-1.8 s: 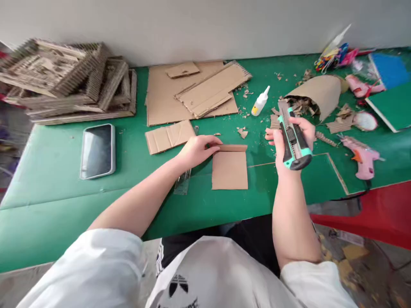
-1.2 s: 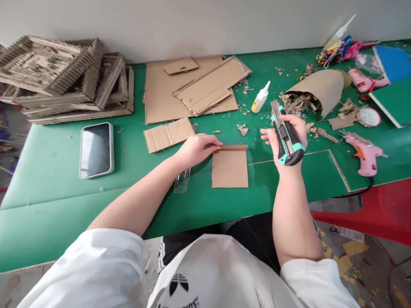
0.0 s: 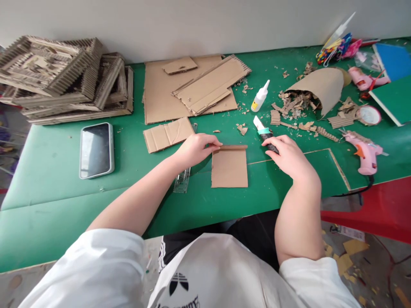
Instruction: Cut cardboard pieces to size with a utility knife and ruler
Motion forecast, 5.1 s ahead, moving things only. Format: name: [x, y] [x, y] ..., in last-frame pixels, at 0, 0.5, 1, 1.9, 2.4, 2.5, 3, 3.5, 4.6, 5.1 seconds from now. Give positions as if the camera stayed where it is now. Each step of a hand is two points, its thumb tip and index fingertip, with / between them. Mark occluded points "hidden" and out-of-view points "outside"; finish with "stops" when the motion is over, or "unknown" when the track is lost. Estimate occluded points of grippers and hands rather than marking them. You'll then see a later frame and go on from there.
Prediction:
narrow cardboard strip: [232, 147] [231, 148] [227, 148] [229, 148] [236, 142] [236, 142] [236, 142] [236, 142] [235, 141] [257, 120]
creased rectangular cardboard piece: [169, 134] [169, 134] [169, 134] [169, 134] [169, 134] [169, 134] [169, 134] [209, 156] [219, 160] [217, 142]
left hand: [218, 146]/[220, 148] [218, 147]/[221, 149] [228, 201]/[234, 176] [224, 187]/[236, 174] [218, 175]/[231, 166] [219, 175]/[231, 167] [181, 141]/[176, 123] [221, 166]/[213, 146] [213, 176]/[216, 147] [213, 147]/[203, 140]
right hand: [268, 151]/[263, 147] [254, 143]/[249, 139] [236, 150]/[231, 148] [237, 149]/[232, 149] [243, 147]/[239, 146] [242, 148]/[239, 146] [242, 148]/[239, 146] [240, 148]/[238, 144] [246, 142]/[239, 141] [263, 131]/[260, 127]

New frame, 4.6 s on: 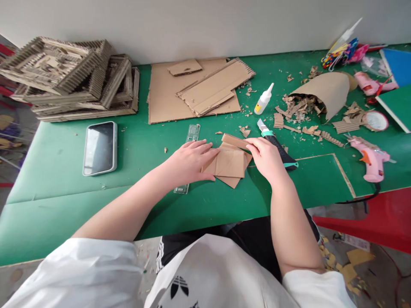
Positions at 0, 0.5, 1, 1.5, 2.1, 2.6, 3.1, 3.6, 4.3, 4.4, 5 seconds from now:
narrow cardboard strip: [238, 143] [260, 122] [244, 130] [239, 134] [235, 137] [244, 133] [248, 142] [232, 143] [238, 133] [237, 135] [237, 136]
creased rectangular cardboard piece: [220, 162] [220, 143] [217, 142] [213, 142] [209, 140] [208, 144] [208, 144] [205, 140] [210, 142] stops
left hand: [214, 177]/[218, 149] [215, 148]/[205, 141] [218, 147]/[212, 139] [215, 145]/[211, 131] [213, 143]/[205, 127] [208, 143]/[211, 130] [208, 143]/[208, 129] [206, 139]/[205, 127] [212, 143]/[205, 130] stops
right hand: [249, 144]/[241, 143] [266, 133]/[263, 130] [239, 144]/[243, 142] [239, 145]/[239, 143] [235, 148]/[236, 146] [243, 148]/[243, 143] [238, 154]/[238, 148] [250, 143]/[245, 141] [238, 147]/[241, 144] [236, 148]/[240, 145] [234, 151]/[237, 149]

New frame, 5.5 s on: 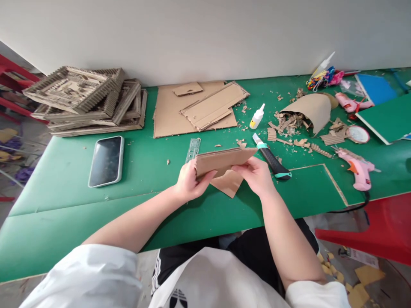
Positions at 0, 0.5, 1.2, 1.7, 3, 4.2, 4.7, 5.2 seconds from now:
creased rectangular cardboard piece: [215, 163] [215, 165] [216, 161] [219, 161] [220, 162] [220, 162] [216, 157] [192, 142]
left hand: [213, 172]/[211, 161] [214, 174]/[215, 163] [215, 169]/[210, 152] [219, 166]/[215, 154] [221, 164]/[217, 151] [221, 165]/[218, 152] [216, 160]/[210, 148] [193, 144]/[185, 133]
right hand: [231, 167]/[231, 162] [231, 169]/[230, 165] [229, 167]/[229, 162] [230, 166]/[229, 161] [233, 161]/[231, 162] [233, 161]/[231, 160] [240, 153]/[235, 155] [242, 160]/[240, 159]

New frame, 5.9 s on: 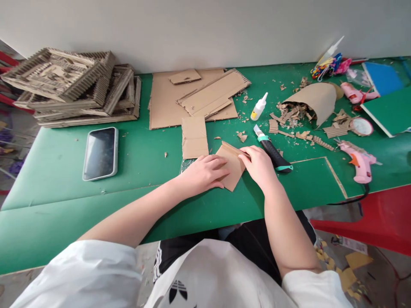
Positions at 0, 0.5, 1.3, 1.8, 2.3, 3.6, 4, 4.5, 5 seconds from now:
square cardboard piece: [228, 167] [229, 157] [233, 155] [236, 162] [233, 167] [231, 168] [231, 168] hidden hidden
narrow cardboard strip: [234, 149] [236, 140] [240, 140] [243, 142] [237, 149] [237, 148] [237, 151] [236, 158] [235, 158]
creased rectangular cardboard piece: [195, 137] [195, 137] [195, 137] [195, 137] [195, 137] [201, 141] [224, 173] [229, 177] [230, 176]
left hand: [224, 186]/[229, 171] [221, 174]/[227, 147] [226, 173]/[231, 149] [233, 186]/[233, 158] [233, 188]/[230, 163] [195, 139]/[184, 122] [219, 176]/[218, 164] [232, 191]/[230, 170] [234, 185]/[232, 165]
right hand: [242, 154]/[238, 153] [245, 148]/[240, 140] [251, 148]/[245, 140] [249, 146]/[247, 143] [245, 151]/[241, 150] [245, 151]/[241, 148] [242, 153]/[239, 144] [240, 157]/[236, 154] [241, 158]/[236, 155]

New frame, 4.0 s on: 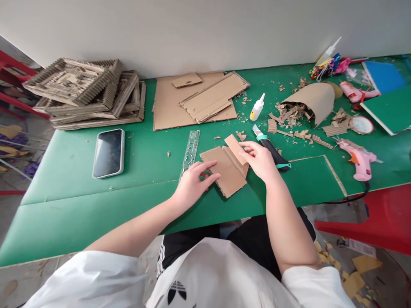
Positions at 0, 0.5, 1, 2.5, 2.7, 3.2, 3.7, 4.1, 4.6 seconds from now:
left hand: [219, 174]/[217, 163] [231, 188]/[229, 168] [233, 183]/[231, 164] [234, 187]/[228, 164] [234, 187]/[228, 164] [234, 187]/[228, 163] [233, 186]/[228, 165] [234, 187]/[234, 162] [234, 187]/[234, 162]
right hand: [241, 152]/[238, 143] [239, 156]/[235, 153] [240, 157]/[236, 154] [238, 160]/[234, 153] [238, 160]/[234, 152] [237, 160]/[233, 154] [238, 159]/[233, 155] [238, 160]/[234, 155] [238, 159]/[232, 150]

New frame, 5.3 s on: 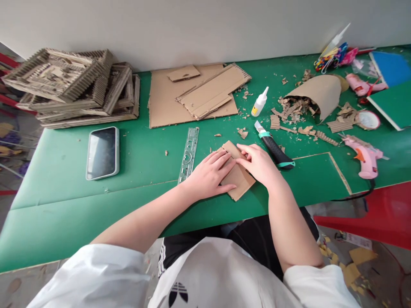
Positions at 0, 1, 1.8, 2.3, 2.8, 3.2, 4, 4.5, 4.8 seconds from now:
black and teal utility knife: [274, 146] [274, 146] [274, 146] [274, 146] [274, 146] [274, 144] [292, 165] [281, 159] [277, 155]
right hand: [238, 159]/[236, 146] [239, 155]/[234, 147] [243, 153]/[235, 150] [241, 155]/[233, 151] [241, 155]/[232, 153] [263, 144]/[263, 135] [284, 164]/[276, 151] [276, 157]/[263, 163] [274, 152]/[263, 159]

